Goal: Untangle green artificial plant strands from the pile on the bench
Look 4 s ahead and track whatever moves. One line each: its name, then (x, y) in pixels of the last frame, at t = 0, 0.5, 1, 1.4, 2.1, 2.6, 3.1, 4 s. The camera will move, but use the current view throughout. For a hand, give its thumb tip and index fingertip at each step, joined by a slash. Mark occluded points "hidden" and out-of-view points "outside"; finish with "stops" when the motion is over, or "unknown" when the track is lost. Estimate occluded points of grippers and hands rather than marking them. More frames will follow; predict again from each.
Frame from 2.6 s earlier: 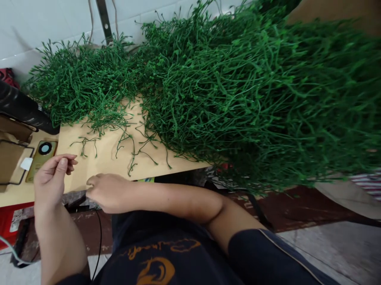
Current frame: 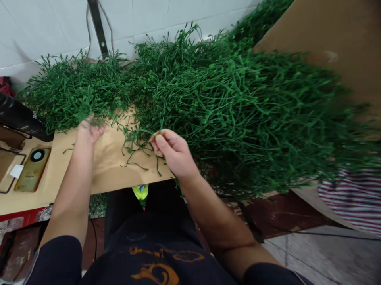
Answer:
long-stemmed green plant strand: (143, 139) (125, 161) (106, 157) (112, 162) (119, 154) (120, 153) (123, 150) (121, 150)
left hand: (96, 112)/(95, 118) (118, 136)/(119, 135) (99, 151)/(99, 141) (106, 147)/(106, 140) (91, 143)/(92, 146) (117, 150)/(114, 149) (98, 143)/(99, 148) (115, 145)/(112, 152)
right hand: (157, 134)/(155, 142) (120, 169)/(122, 170) (121, 168)/(120, 160) (112, 168)/(110, 163) (112, 154)/(121, 153) (118, 149)/(123, 151) (123, 144)/(128, 146) (120, 150)/(126, 149)

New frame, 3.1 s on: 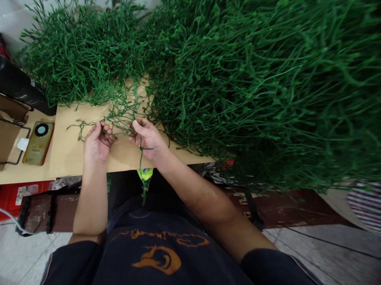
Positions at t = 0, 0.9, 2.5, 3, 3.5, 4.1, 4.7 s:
long-stemmed green plant strand: (130, 128) (127, 128) (130, 127) (126, 124) (127, 122) (126, 125) (133, 120)
left hand: (101, 119)/(102, 125) (120, 122)/(117, 130) (252, 158)/(283, 168) (130, 129)/(124, 127) (116, 112)/(118, 122) (103, 115)/(106, 118) (105, 110)/(109, 116)
right hand: (130, 121)/(135, 124) (127, 128)/(133, 128) (127, 126)/(132, 130) (123, 126)/(130, 130) (128, 124)/(132, 129) (125, 125)/(132, 132) (131, 119)/(135, 124)

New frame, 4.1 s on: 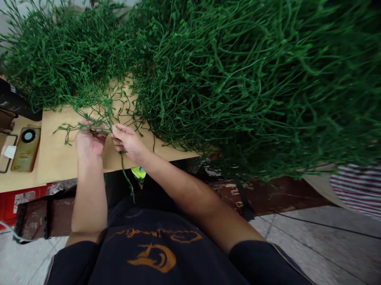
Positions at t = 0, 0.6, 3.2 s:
long-stemmed green plant strand: (111, 127) (117, 122) (107, 122)
left hand: (87, 119)/(90, 121) (88, 114)/(92, 119) (79, 138)/(69, 126)
right hand: (109, 127)/(116, 133) (115, 121)/(118, 126) (106, 120)/(105, 129)

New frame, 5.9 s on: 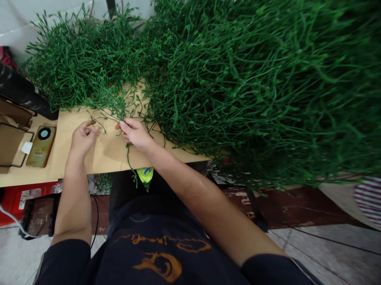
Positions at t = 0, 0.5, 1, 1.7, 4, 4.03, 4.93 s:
long-stemmed green plant strand: (122, 119) (120, 118) (118, 120) (116, 123) (107, 116) (108, 116) (115, 122)
left hand: (99, 128)/(96, 125) (113, 114)/(113, 119) (141, 110)/(141, 99) (101, 123)/(103, 126) (159, 117)/(162, 118) (142, 116)/(144, 113) (97, 124)/(100, 129)

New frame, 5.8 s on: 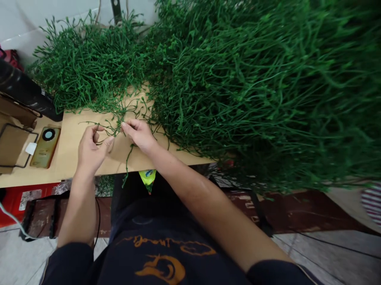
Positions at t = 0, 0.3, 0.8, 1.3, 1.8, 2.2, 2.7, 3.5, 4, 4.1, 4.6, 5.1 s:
long-stemmed green plant strand: (120, 127) (123, 126) (123, 144) (128, 160) (133, 175) (124, 174) (62, 197) hidden hidden hidden hidden hidden
tangled bunch of green sprigs: hidden hidden hidden hidden hidden (124, 113) (124, 113) (118, 119) (112, 118) (117, 120) (115, 122) (115, 127)
left hand: (114, 138)/(106, 131) (113, 133)/(113, 142) (117, 156)/(113, 168) (194, 154)/(181, 164) (147, 140)/(141, 121) (100, 143)/(105, 147) (45, 191)/(48, 191) (110, 130)/(112, 131) (119, 151)/(119, 153) (130, 152)/(131, 155) (109, 128)/(108, 130) (118, 130)/(113, 131)
right hand: (120, 121)/(125, 130) (121, 116)/(130, 128) (114, 124)/(126, 132) (117, 116)/(126, 129) (117, 117)/(123, 129) (115, 124)/(116, 141) (110, 140)/(116, 146) (124, 130)/(119, 122) (112, 129)/(113, 139) (113, 128)/(118, 135) (113, 134)/(120, 133) (121, 134)/(121, 135)

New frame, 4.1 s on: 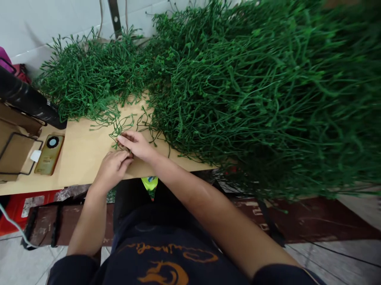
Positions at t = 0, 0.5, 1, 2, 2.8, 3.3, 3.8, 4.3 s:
left hand: (131, 159)/(132, 162) (110, 136)/(110, 138) (118, 138)/(114, 139) (120, 145)/(118, 140) (119, 153)/(117, 165) (126, 141)/(115, 135) (103, 129)/(100, 138) (121, 138)/(115, 140)
right hand: (114, 136)/(119, 143) (114, 142)/(121, 141) (122, 142)/(122, 143) (115, 137)/(125, 141) (113, 130)/(127, 140) (114, 133)/(124, 141) (115, 132)/(122, 141) (116, 135)/(126, 141)

